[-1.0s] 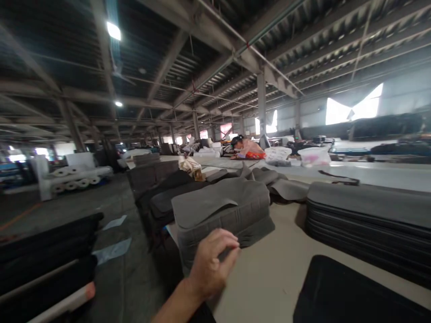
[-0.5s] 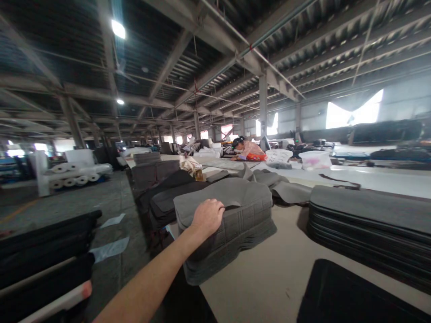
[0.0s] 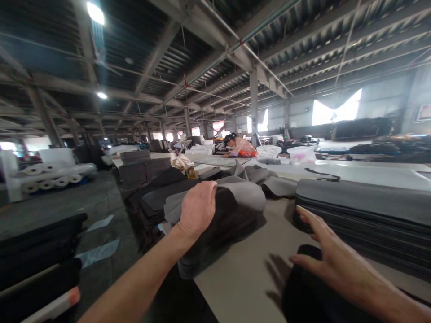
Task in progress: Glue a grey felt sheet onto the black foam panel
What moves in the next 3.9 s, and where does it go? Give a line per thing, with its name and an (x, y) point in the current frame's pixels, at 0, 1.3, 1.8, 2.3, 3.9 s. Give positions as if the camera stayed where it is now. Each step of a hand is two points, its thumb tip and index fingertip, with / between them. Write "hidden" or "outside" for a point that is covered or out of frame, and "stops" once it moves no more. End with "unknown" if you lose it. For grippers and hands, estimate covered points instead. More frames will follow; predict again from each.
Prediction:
grey felt sheet: (222, 199) (319, 205) (375, 267) outside outside
left hand: (215, 188)/(215, 186) (334, 131)/(313, 134) (308, 208)/(303, 184) (286, 243)/(279, 237) (316, 259)/(300, 244)
right hand: (296, 252)/(300, 211) outside outside outside unknown

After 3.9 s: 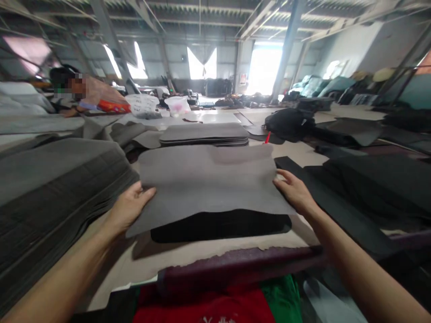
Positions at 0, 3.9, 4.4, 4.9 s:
grey felt sheet: (211, 184) (229, 209) (230, 209) (226, 208)
left hand: (159, 189)/(156, 184) (170, 201)/(167, 189) (170, 202)/(167, 189) (165, 200)/(161, 188)

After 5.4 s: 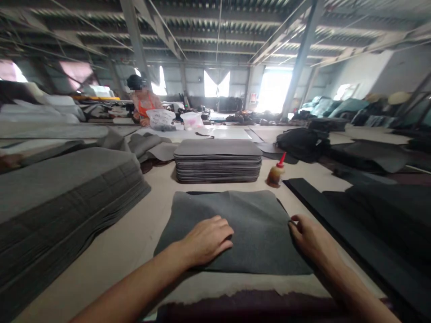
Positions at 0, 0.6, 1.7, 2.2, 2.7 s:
grey felt sheet: (232, 229) (232, 229) (222, 222) (219, 221) (219, 218)
left hand: (232, 243)/(229, 241) (231, 240)/(232, 233) (234, 242)/(230, 230) stops
right hand: (291, 223)/(291, 222) (270, 190)/(272, 193) (201, 194)/(200, 194) (197, 198)/(201, 197) (199, 197)/(200, 198)

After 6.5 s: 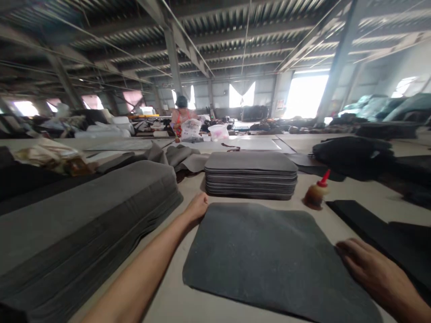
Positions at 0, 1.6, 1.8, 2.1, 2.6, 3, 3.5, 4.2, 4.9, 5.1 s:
left hand: (206, 204)/(208, 202) (251, 228)/(244, 217) (251, 227)/(245, 217) (250, 227)/(245, 216) (250, 227)/(244, 217) (250, 226)/(244, 216) (250, 227)/(245, 216) (250, 226)/(247, 217) (275, 240)/(269, 218) (275, 240)/(269, 216)
right hand: (340, 253)/(337, 249) (314, 210)/(312, 212) (311, 213)/(310, 216) (307, 215)/(312, 219) (317, 224)/(320, 227) (316, 224)/(320, 228) (320, 226)/(319, 229) (284, 231)/(288, 212) (278, 232)/(276, 215) (274, 222)/(273, 210)

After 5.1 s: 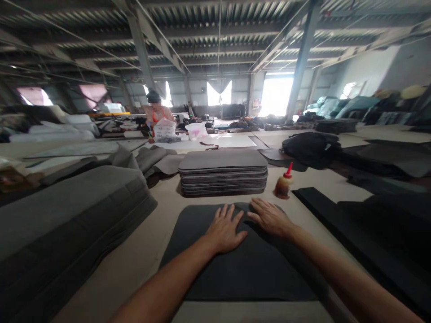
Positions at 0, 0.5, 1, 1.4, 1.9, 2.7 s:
left hand: (248, 233)/(243, 211) (246, 234)/(234, 203) (246, 233)/(241, 213) (181, 250)/(184, 231) (242, 292)/(238, 251) (223, 231)/(225, 233)
right hand: (248, 217)/(247, 205) (240, 215)/(238, 203) (247, 224)/(250, 209) (282, 237)/(284, 218) (240, 277)/(237, 246) (259, 236)/(256, 218)

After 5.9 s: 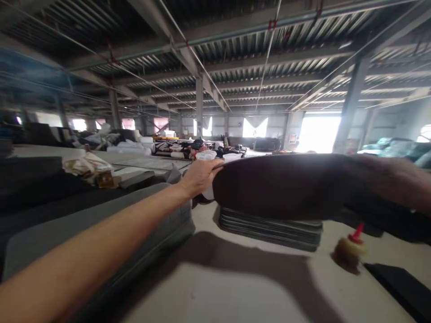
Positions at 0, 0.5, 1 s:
grey felt sheet: (286, 158) (261, 193) (260, 193)
left hand: (222, 168)/(226, 167) (226, 195)/(233, 194) (223, 197)/(230, 195)

